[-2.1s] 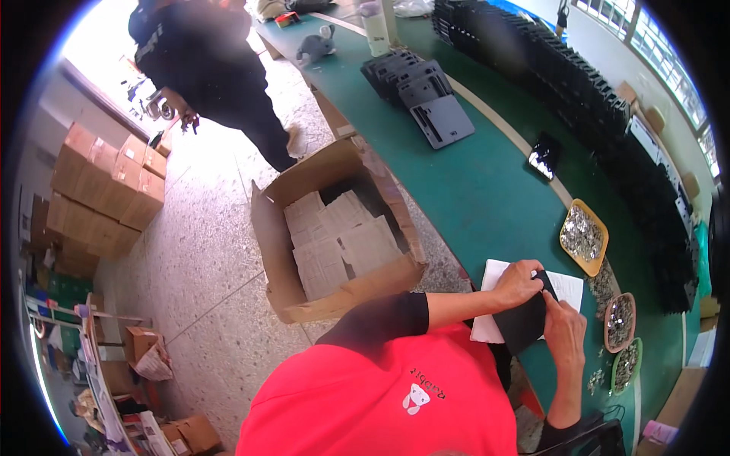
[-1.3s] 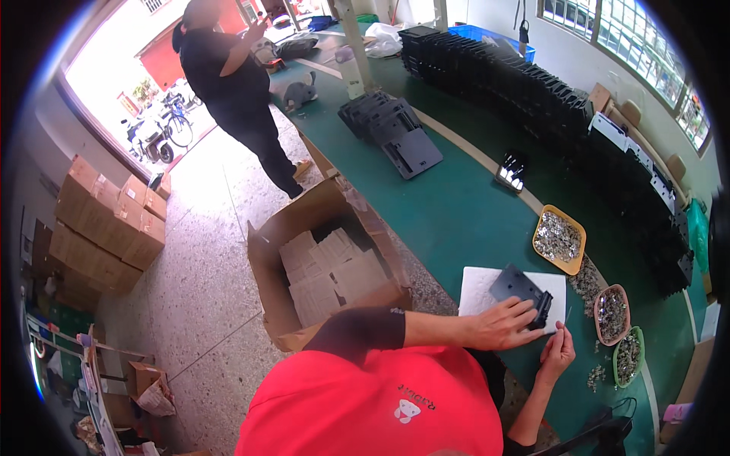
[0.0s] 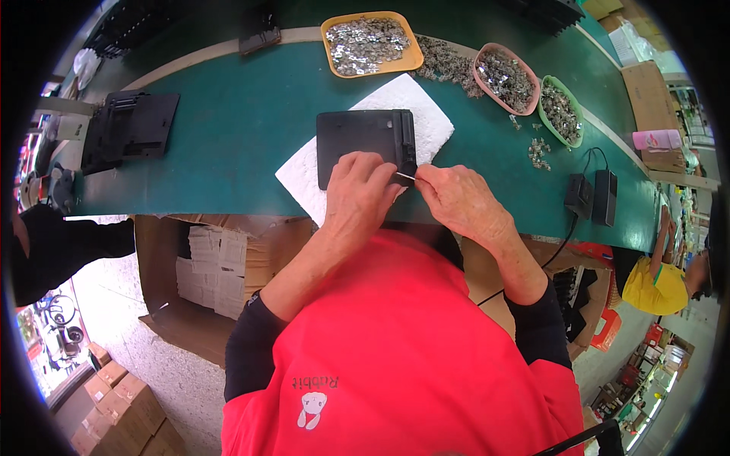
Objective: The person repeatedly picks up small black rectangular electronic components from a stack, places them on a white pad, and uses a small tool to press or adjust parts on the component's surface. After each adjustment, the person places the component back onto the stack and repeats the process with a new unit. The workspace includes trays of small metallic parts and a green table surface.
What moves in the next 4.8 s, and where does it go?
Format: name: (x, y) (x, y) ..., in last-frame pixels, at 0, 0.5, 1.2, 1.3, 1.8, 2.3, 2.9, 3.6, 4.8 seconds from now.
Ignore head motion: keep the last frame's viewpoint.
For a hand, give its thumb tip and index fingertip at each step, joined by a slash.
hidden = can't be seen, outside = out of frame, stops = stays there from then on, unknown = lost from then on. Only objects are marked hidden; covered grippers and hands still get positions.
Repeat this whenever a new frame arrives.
small wooden-handled metal tool: (415, 179) (413, 183) (426, 174) (430, 177) (417, 188) (439, 171) (455, 169) (420, 145) (417, 106)
left hand: (394, 188)/(393, 168) (395, 190)/(392, 174) (405, 181)/(401, 177) (409, 182)/(404, 179) (398, 192)/(393, 188) (398, 195)/(392, 179) (395, 208)/(400, 181) (390, 208)/(398, 182) (409, 194)/(405, 149)
right hand: (422, 182)/(428, 184) (425, 189)/(427, 192) (428, 180)/(429, 176) (430, 183)/(429, 177) (427, 195)/(424, 194) (440, 178)/(435, 172) (436, 168)/(440, 156) (403, 147)/(414, 140) (391, 116)/(409, 114)

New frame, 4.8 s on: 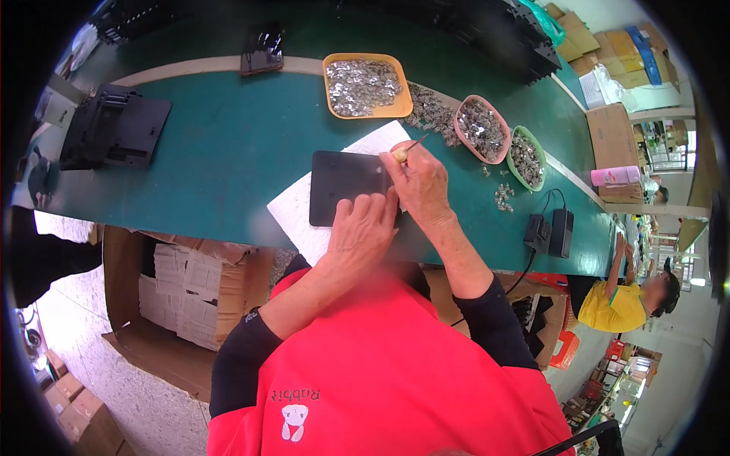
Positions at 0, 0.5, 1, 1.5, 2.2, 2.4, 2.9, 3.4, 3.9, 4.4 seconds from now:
black rectangular plastic housing: (354, 188) (355, 184) (351, 185) (394, 159) (539, 67) (549, 33) (521, 19) (522, 26) hidden hidden
small wooden-handled metal tool: (406, 149) (431, 150) (417, 154) (434, 172) (562, 119) (568, 76) hidden hidden hidden hidden
left hand: (389, 230)/(392, 189) (390, 223)/(397, 191) (387, 223)/(391, 186) (395, 186)/(388, 155) (406, 195)/(415, 167) (406, 205)/(416, 178) (403, 214)/(411, 185) unknown
right hand: (382, 157)/(397, 156) (413, 146)/(409, 150) (395, 155)/(397, 154) (418, 176)/(412, 177) (551, 102)/(546, 105) (567, 56)/(562, 60) (543, 28)/(540, 35) (544, 30)/(544, 42) (537, 28)/(544, 38) (546, 27)/(549, 32)

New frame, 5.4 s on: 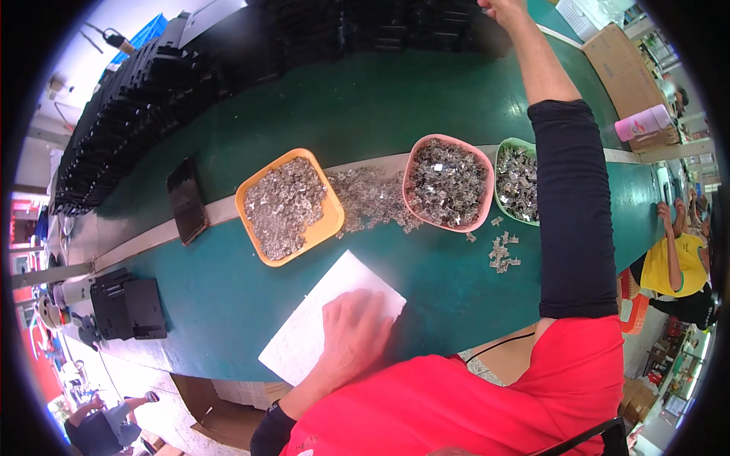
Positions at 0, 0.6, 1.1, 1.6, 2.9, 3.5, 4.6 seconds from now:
black rectangular plastic housing: (145, 308) (145, 308) (145, 308) (140, 307) (326, 340) (326, 340) (337, 321)
small wooden-handled metal tool: hidden (355, 268) hidden hidden (383, 323) (379, 325) (375, 280)
small metal contact clip: hidden hidden hidden hidden (362, 327) (351, 326) (364, 287)
right hand: outside (349, 284)/(344, 279) (338, 289)/(335, 280) (465, 248)/(461, 238) (367, 319)/(361, 319) (361, 324)/(357, 323) (365, 286)/(376, 284)

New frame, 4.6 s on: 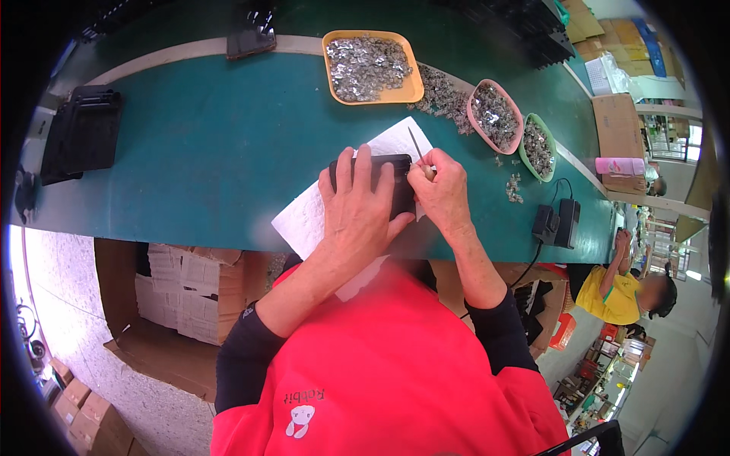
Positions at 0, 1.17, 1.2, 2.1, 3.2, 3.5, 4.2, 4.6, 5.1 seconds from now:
black rectangular plastic housing: (374, 192) (377, 195) (376, 195) (377, 203) (390, 179) (389, 177) (388, 178) (393, 188) (389, 182)
small wooden-handled metal tool: (424, 163) (432, 161) (431, 162) (410, 175) (387, 169) (373, 166) (370, 162) stops
left hand: (401, 217)/(388, 168) (402, 218)/(388, 171) (402, 218)/(388, 171) (391, 202)/(375, 166) (375, 213)/(356, 177) (374, 209)/(357, 170) stops
right hand: (414, 165)/(420, 169) (406, 168)/(412, 168) (407, 167)/(412, 168) (414, 196)/(408, 163) (402, 190)/(390, 162) (392, 192)/(376, 160) (395, 187)/(371, 157) (404, 161)/(364, 152) (399, 183)/(369, 155)

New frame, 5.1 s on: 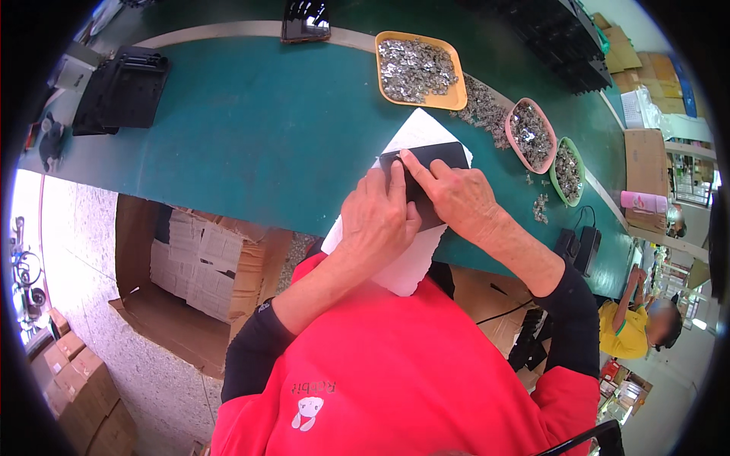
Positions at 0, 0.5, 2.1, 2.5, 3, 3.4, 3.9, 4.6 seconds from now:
right hand: (433, 186)/(408, 154) (431, 190)/(408, 155) (424, 179)/(418, 165) (419, 188)/(406, 160) (421, 189)/(405, 161) (417, 191)/(404, 159) (425, 190)/(404, 159) (419, 198)/(406, 162)

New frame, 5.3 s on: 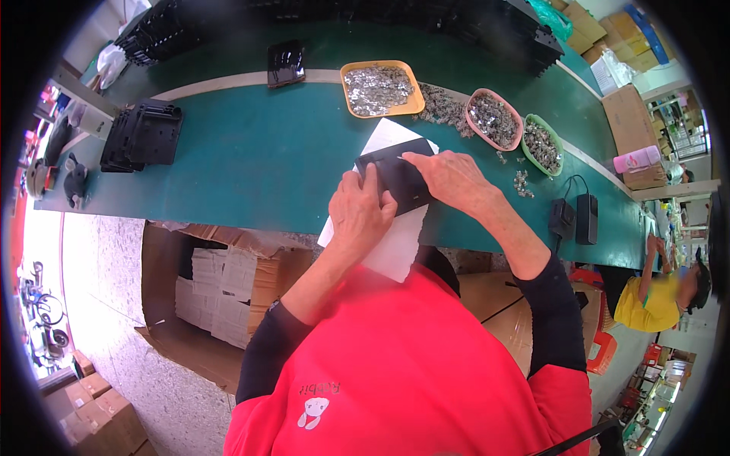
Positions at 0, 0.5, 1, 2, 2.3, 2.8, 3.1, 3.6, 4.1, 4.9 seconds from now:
black rectangular plastic housing: (399, 179) (395, 178) (397, 173) (414, 169) (397, 190) (383, 197) (389, 196) (393, 199) (392, 197) (377, 211)
small wooden-handled metal tool: (408, 160) (379, 164) (370, 164) hidden hidden (430, 118) (448, 124) (443, 146) (441, 146) (445, 171)
small metal contact clip: hidden hidden hidden hidden hidden hidden hidden (416, 153) (418, 148) (428, 180)
left hand: (384, 195)/(371, 165) (380, 201)/(368, 169) (388, 200)/(375, 164) (390, 196)/(381, 175) (364, 189)/(359, 155) (374, 163)/(390, 147) (390, 153)/(396, 140) (410, 156)/(409, 153) (393, 162)/(386, 150) (378, 173)/(368, 173)
right hand: (429, 174)/(412, 162) (399, 178)/(391, 170) (389, 186)/(380, 167) (367, 179)/(370, 181) (424, 154)/(425, 155) (434, 127)/(434, 125) (434, 125)/(435, 124) (421, 150)/(419, 153) (425, 150)/(423, 154) (435, 178)/(434, 181)

